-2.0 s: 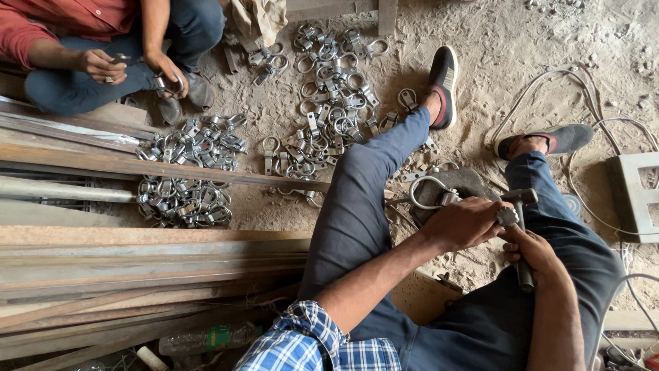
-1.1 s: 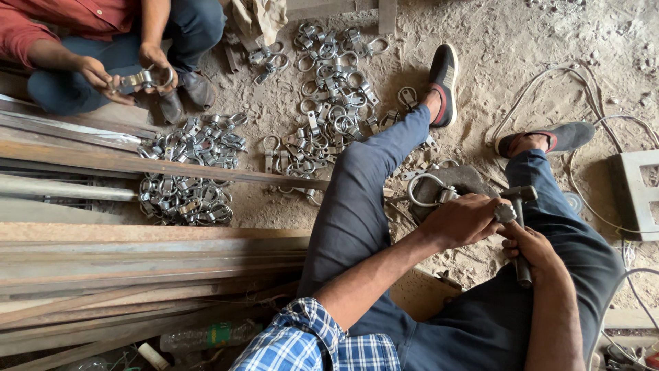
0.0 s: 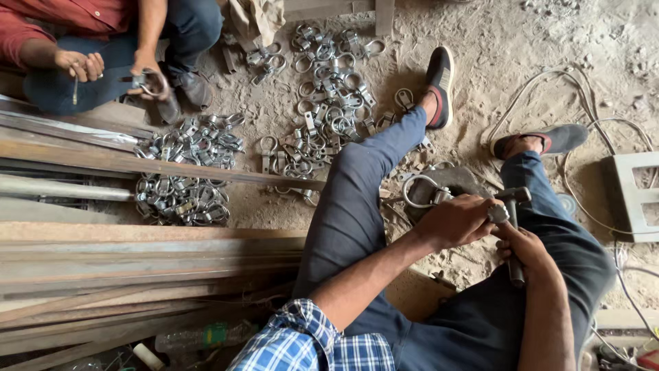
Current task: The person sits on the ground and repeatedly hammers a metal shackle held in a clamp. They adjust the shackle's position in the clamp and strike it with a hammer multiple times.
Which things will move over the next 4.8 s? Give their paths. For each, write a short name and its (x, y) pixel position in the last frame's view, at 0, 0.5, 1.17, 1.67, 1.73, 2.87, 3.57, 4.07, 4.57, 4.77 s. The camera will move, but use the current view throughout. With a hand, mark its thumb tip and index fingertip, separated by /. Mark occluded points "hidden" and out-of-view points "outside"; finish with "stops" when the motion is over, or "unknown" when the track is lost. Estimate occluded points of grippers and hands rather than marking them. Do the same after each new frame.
metal hammer: (513, 217) (510, 217) (507, 216) (514, 216) (521, 225) (525, 205) (539, 222) (528, 220) (516, 219) (519, 219)
steel punch: (494, 213) (491, 213) (483, 211) (458, 201) (461, 207) (420, 185) (407, 190) (463, 222) (475, 229) (477, 225)
metal shackle ring with flat strap: (435, 194) (434, 191) (431, 193) (433, 193) (439, 202) (451, 198) (450, 218) (459, 216) (451, 209) (450, 207)
left hand: (495, 225)/(495, 208) (488, 226)/(493, 203) (485, 221)/(483, 210) (471, 219)/(471, 211) (471, 220)/(470, 210) (430, 182)/(428, 178) (413, 194)/(416, 197) (487, 232)/(482, 221) (495, 239)/(492, 226) (493, 236)/(493, 226)
right hand: (503, 221)/(494, 232) (506, 219)/(498, 230) (491, 216)/(485, 227) (492, 219)/(488, 231) (494, 222)/(492, 234) (487, 223)/(506, 218) (497, 237)/(519, 232) (495, 228)/(505, 231) (485, 228)/(496, 229) (486, 228)/(497, 228)

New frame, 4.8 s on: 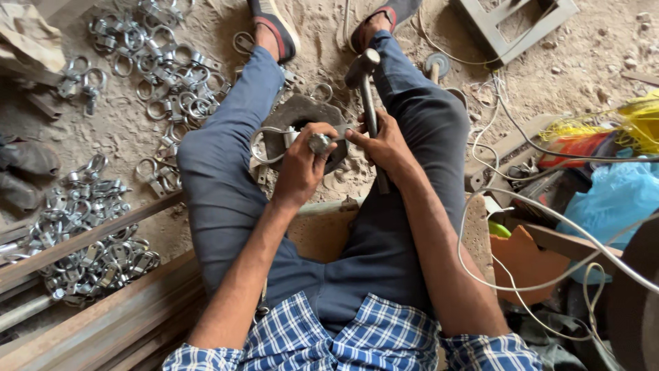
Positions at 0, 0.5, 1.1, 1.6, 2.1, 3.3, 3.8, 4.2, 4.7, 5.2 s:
metal hammer: (369, 105) (385, 110) (359, 188) (412, 200) (425, 186) (398, 185) (379, 151) (415, 168) (410, 164) (418, 160)
steel punch: (319, 143) (336, 146) (348, 139) (336, 140) (297, 123) (336, 125) (341, 131) (340, 111) (339, 108) (338, 104)
metal shackle ring with flat strap: (295, 139) (302, 141) (319, 133) (313, 131) (307, 140) (306, 138) (313, 141) (316, 127) (322, 123) (325, 122)
left hand: (338, 144)/(334, 134) (336, 150)/(336, 128) (346, 146)/(342, 126) (342, 150)/(335, 127) (315, 128)/(316, 116) (342, 134)/(338, 120) (347, 132)/(343, 118) (342, 126)/(334, 109) (343, 122)/(336, 106) (342, 119)/(333, 105)
right hand: (346, 133)/(359, 125) (384, 134)/(378, 148) (369, 222)/(386, 211) (425, 209)/(409, 229) (432, 196)/(415, 212) (401, 199)/(399, 218) (384, 172)/(393, 186) (407, 178)/(410, 198) (405, 172)/(403, 187) (429, 167)/(412, 181)

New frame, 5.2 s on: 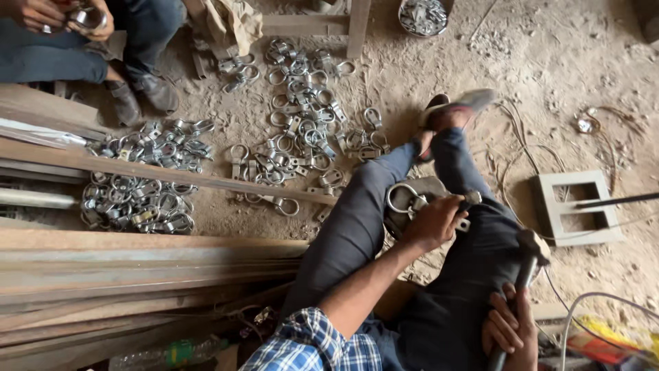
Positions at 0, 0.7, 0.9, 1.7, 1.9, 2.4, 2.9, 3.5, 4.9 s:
metal hammer: (523, 280) (524, 256) (511, 253) (518, 252) (518, 252) (518, 252) (515, 250) (520, 259) (534, 261)
steel punch: (467, 201) (477, 204) (474, 202) (478, 227) (476, 225) (474, 220) (422, 160) (401, 152) (398, 173)
left hand: (465, 213)/(461, 198) (472, 213)/(471, 199) (470, 214)/(469, 200) (478, 224)/(476, 215) (476, 223)/(474, 214) (475, 220)/(473, 210) (430, 170)/(440, 177) (426, 184)/(413, 160) (410, 192)/(399, 180)
right hand: (526, 291)/(511, 293) (507, 258)/(498, 267) (498, 260)/(489, 267) (505, 255)/(496, 263) (505, 255)/(497, 260) (506, 255)/(496, 259) (500, 255)/(496, 267) (508, 266)/(501, 274) (523, 264)/(513, 268)

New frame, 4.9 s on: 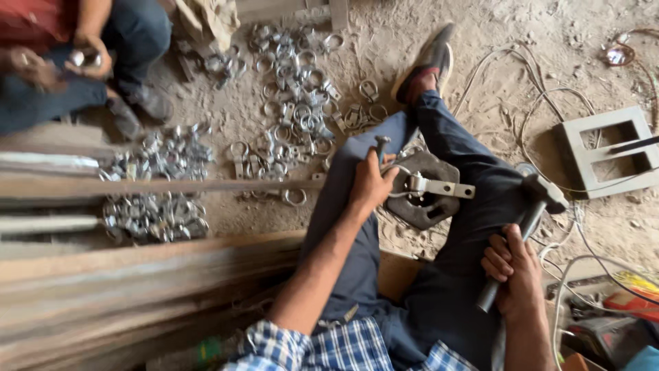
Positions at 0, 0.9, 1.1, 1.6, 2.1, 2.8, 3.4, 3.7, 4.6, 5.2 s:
metal hammer: (527, 225) (526, 235) (529, 240) (535, 237) (529, 237) (502, 219) (512, 256) (515, 249) (488, 242) (500, 266)
steel punch: (380, 150) (375, 146) (412, 164) (439, 179) (453, 188) (464, 188) (445, 179) (449, 190) (454, 203) (387, 159)
metal shackle ring with flat strap: (422, 184) (422, 184) (419, 193) (406, 194) (397, 196) (410, 187) (415, 189) (414, 187) (405, 187) (418, 188)
left hand: (396, 169)/(382, 157) (386, 150)/(391, 144) (429, 171)/(429, 166) (463, 187)/(458, 177) (465, 195)/(457, 183) (462, 200)/(458, 185) (462, 191)/(457, 181) (463, 199)/(463, 187) (452, 206)/(459, 191) (396, 168)/(398, 175)
right hand: (515, 229)/(505, 234) (513, 244)/(511, 263) (511, 243)/(503, 248) (522, 242)/(511, 243) (523, 248)/(501, 249) (487, 246)/(498, 243) (521, 271)/(488, 273) (523, 265)/(492, 269) (478, 264)/(496, 260) (499, 276)/(479, 286)

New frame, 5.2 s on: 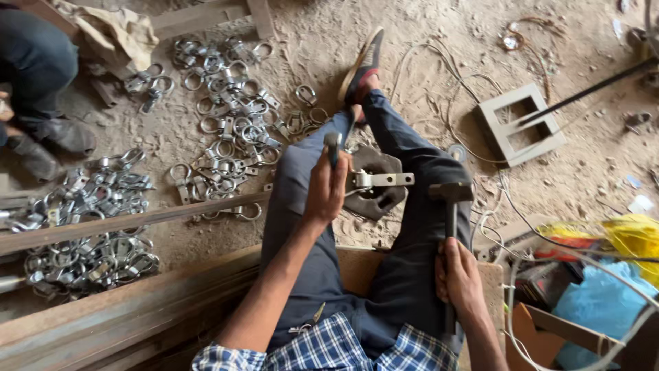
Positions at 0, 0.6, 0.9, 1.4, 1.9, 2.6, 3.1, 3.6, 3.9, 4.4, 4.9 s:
metal hammer: (451, 229) (448, 215) (453, 214) (451, 209) stops
steel punch: (333, 150) (343, 154) stops
right hand: (452, 238)/(438, 252) (444, 232)/(439, 238) (451, 229)/(440, 234) stops

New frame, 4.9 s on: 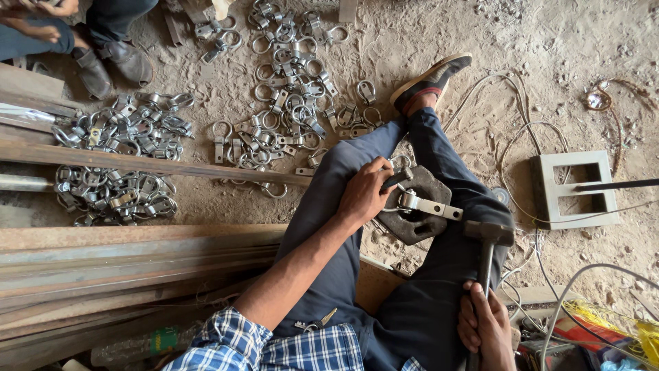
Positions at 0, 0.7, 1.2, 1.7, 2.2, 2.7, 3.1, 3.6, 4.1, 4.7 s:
metal hammer: (485, 270) (489, 270) (486, 270) (484, 268) (486, 268) (485, 269) (486, 270) (484, 267) (498, 287) (486, 270)
steel punch: (396, 178) (390, 173) (394, 177) (382, 168) (383, 169) (386, 170) stops
left hand: (395, 187)/(390, 180) (398, 179)/(386, 183) (397, 182)/(387, 190) (377, 182)/(382, 175) (380, 181)/(383, 178) (384, 180)/(386, 180) (386, 181)/(389, 181) (382, 180)/(385, 174) (384, 174)/(389, 170) (388, 183)/(383, 183)

